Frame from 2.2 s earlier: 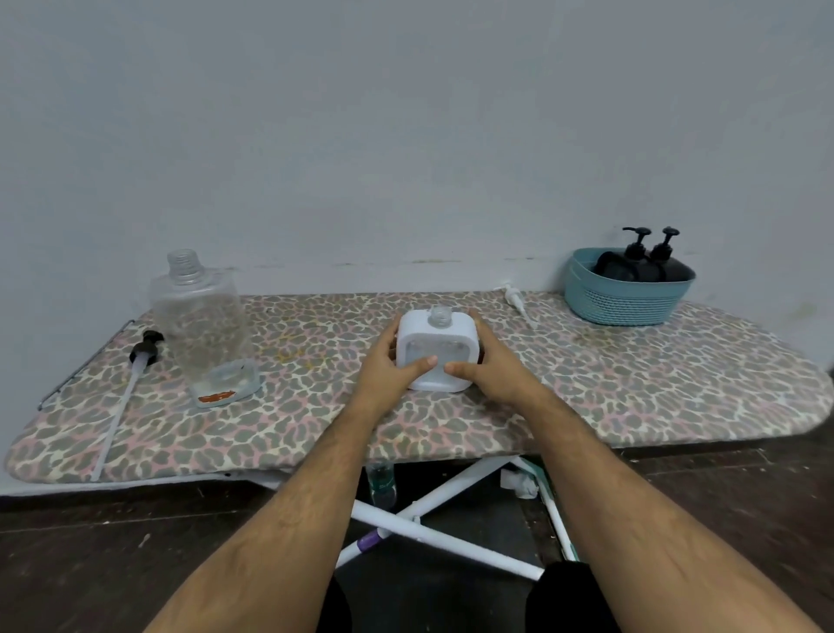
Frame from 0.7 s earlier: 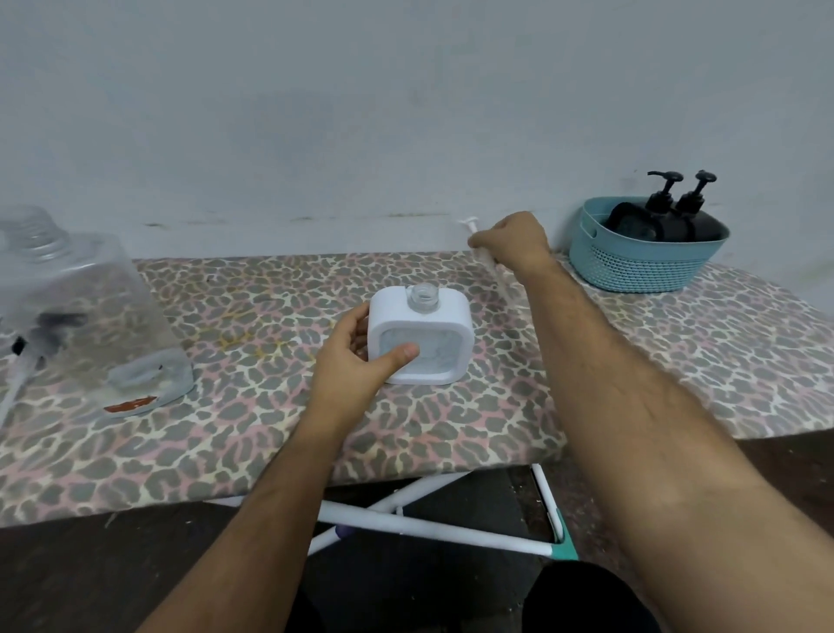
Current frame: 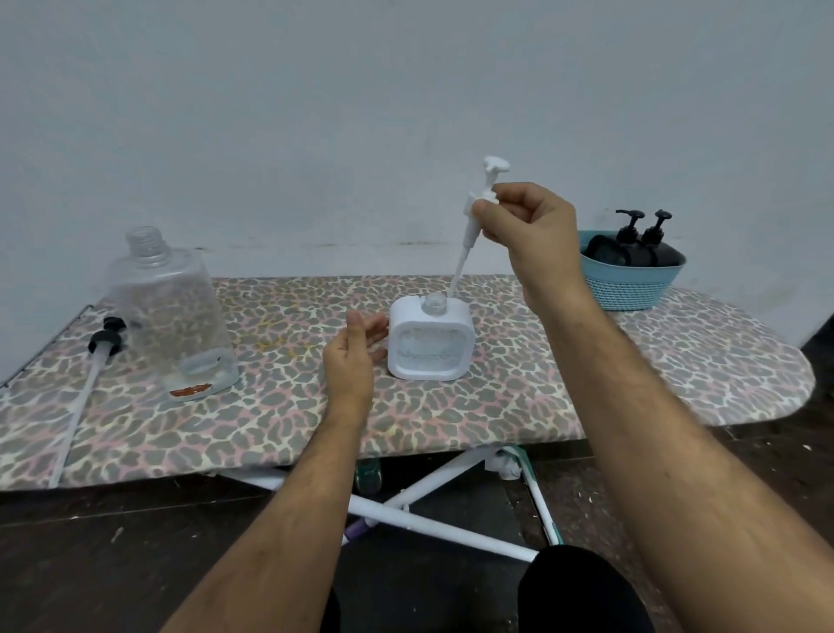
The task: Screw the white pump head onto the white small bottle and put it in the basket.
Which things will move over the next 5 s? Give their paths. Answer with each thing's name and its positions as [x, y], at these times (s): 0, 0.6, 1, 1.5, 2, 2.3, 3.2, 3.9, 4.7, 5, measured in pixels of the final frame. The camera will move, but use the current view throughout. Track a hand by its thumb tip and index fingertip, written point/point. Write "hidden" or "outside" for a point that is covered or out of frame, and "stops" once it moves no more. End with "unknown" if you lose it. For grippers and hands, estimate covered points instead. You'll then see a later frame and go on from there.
white pump head: [480, 209] [446, 260] [446, 264] [439, 274] [437, 286] [436, 291] [435, 290] [436, 291] [432, 285] [434, 285]
left hand: [351, 310]/[382, 317] [363, 311]/[388, 318] [406, 328]/[390, 316] [405, 327]/[390, 316] [405, 326]/[389, 313] [432, 337]/[401, 292] [431, 343]/[410, 301] [420, 341]/[406, 302] stops
right hand: [474, 207]/[486, 197] [440, 265]/[446, 254] [442, 269]/[450, 258] [436, 287]/[437, 271] [429, 302]/[435, 279] [442, 300]/[445, 244] [432, 309]/[441, 237] [429, 304]/[442, 245] [419, 305]/[423, 272] [422, 304]/[442, 304]

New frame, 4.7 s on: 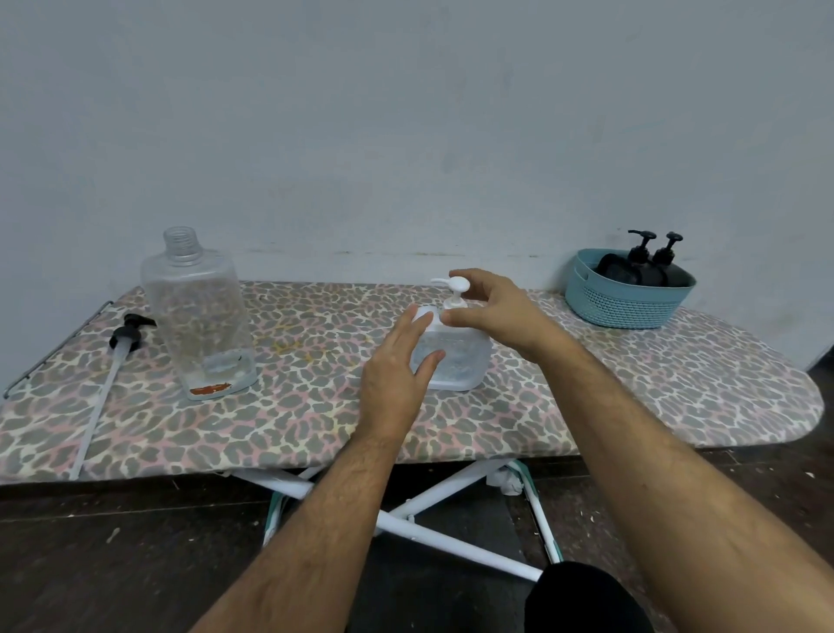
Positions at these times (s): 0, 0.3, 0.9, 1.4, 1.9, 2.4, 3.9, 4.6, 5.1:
small white square bottle: [455, 350] [456, 350] [459, 349] [456, 348] [457, 349] [451, 352] [461, 359] [531, 323] [608, 259]
white pump head: [455, 295] [458, 294] [461, 296] [460, 298] [460, 299] [454, 297] [470, 310] [540, 270] [622, 214]
left hand: [440, 348]/[428, 311] [440, 349]/[427, 311] [440, 350]/[428, 312] [439, 351]/[426, 312] [439, 351]/[426, 313] [437, 350]/[423, 314] [424, 360]/[409, 321] [470, 306]/[469, 290] [552, 248]/[554, 243]
right hand: [439, 314]/[443, 283] [441, 313]/[460, 314] [444, 320]/[443, 303] [446, 319]/[436, 305] [447, 316]/[439, 310] [439, 311]/[442, 302] [477, 367]/[484, 330] [533, 333]/[543, 303] [613, 277]/[626, 261]

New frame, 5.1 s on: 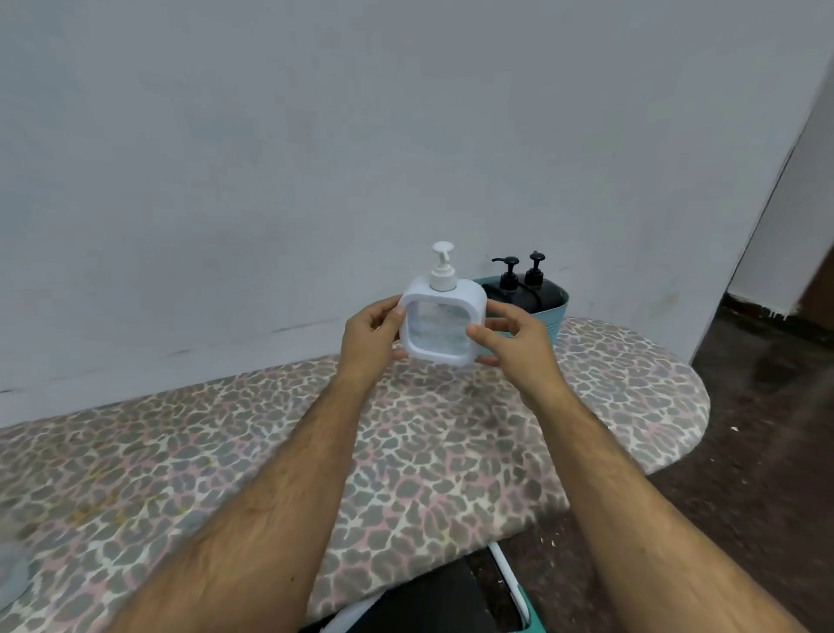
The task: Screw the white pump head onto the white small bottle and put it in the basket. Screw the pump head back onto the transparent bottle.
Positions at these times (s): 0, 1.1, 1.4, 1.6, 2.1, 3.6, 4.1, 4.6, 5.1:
small white square bottle: [442, 322] [489, 294] [486, 297] [486, 299] [485, 304] [486, 314] stops
white pump head: [443, 269] [491, 257] [490, 264] [486, 271] [483, 279] [481, 289] stops
large transparent bottle: [9, 564] [9, 564] [9, 564] [9, 564] [9, 564] [9, 564] [9, 564] outside outside
left hand: [400, 307]/[405, 298] [469, 267]/[470, 277] [462, 291]/[465, 282] [461, 284]/[461, 282] [482, 299]/[468, 285] [198, 571]/[157, 482] outside outside outside
right hand: [470, 326]/[483, 302] [483, 311]/[513, 302] [482, 308]/[509, 316] [483, 307]/[504, 308] [495, 305]/[501, 303] [202, 529]/[241, 441] outside outside outside

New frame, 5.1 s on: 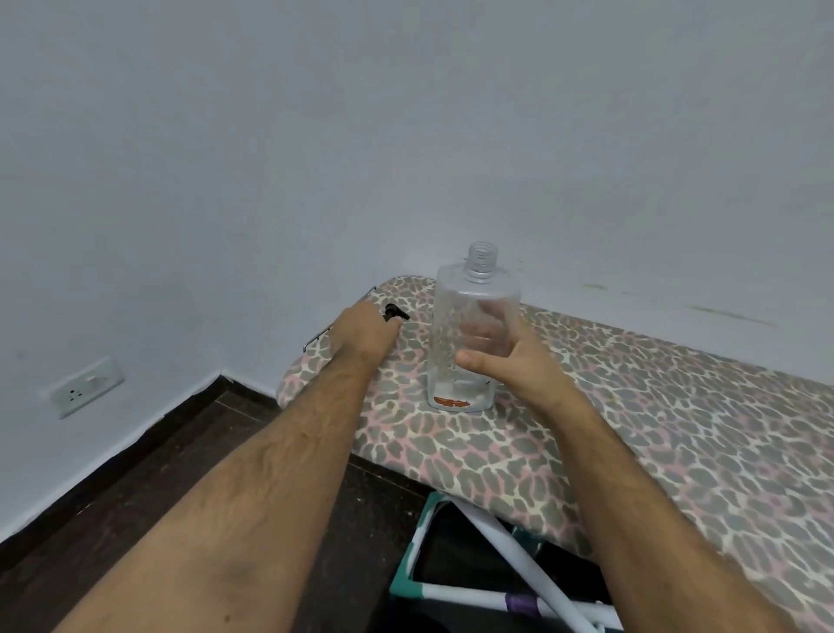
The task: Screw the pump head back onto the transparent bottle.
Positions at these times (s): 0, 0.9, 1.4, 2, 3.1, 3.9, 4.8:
large transparent bottle: [472, 333] [746, 421] outside outside outside outside outside
black pump head with long tube: [394, 315] [642, 194] outside outside outside outside outside
left hand: [398, 315]/[376, 335] [671, 195]/[637, 186] outside outside outside outside outside
right hand: [453, 364]/[474, 304] [703, 423]/[749, 372] [787, 492]/[829, 440] [788, 493]/outside [814, 506]/outside outside [830, 442]/outside

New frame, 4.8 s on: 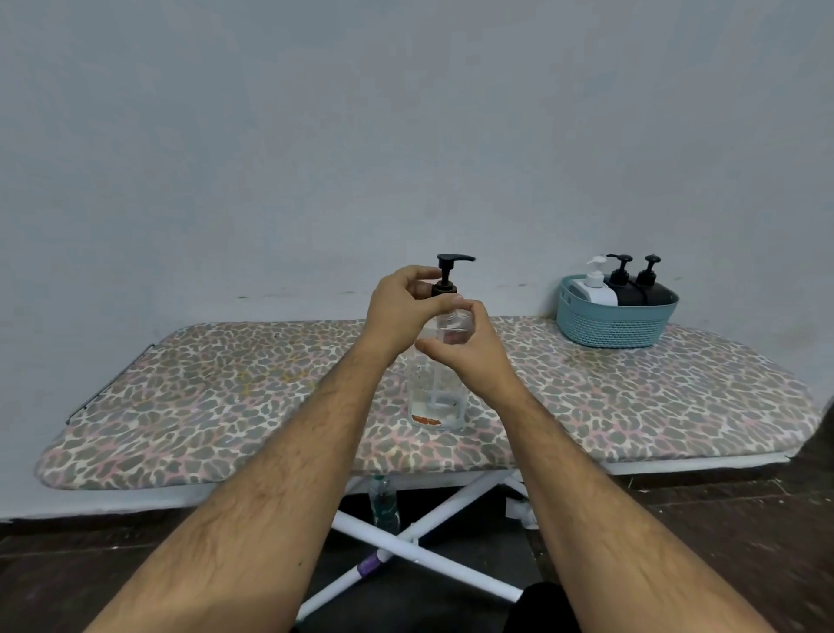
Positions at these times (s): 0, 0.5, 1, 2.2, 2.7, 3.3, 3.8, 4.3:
large transparent bottle: [440, 375] [439, 375] [439, 373] [439, 372] [440, 362] [487, 309] [512, 289] [512, 288]
black pump head with long tube: [446, 283] [445, 284] [445, 286] [444, 282] [444, 286] [493, 244] [517, 234] [519, 236]
left hand: [462, 298]/[445, 281] [478, 291]/[447, 288] [449, 288]/[457, 287] [453, 292]/[447, 287] [422, 388]/[405, 356] [474, 328]/[460, 306] [503, 304]/[489, 289] [506, 313]/[487, 290]
right hand: [417, 341]/[446, 303] [412, 339]/[441, 296] [417, 340]/[448, 306] [415, 341]/[444, 304] [444, 401]/[464, 361] [495, 336]/[509, 306] [517, 310]/[525, 287] [513, 311]/[518, 294]

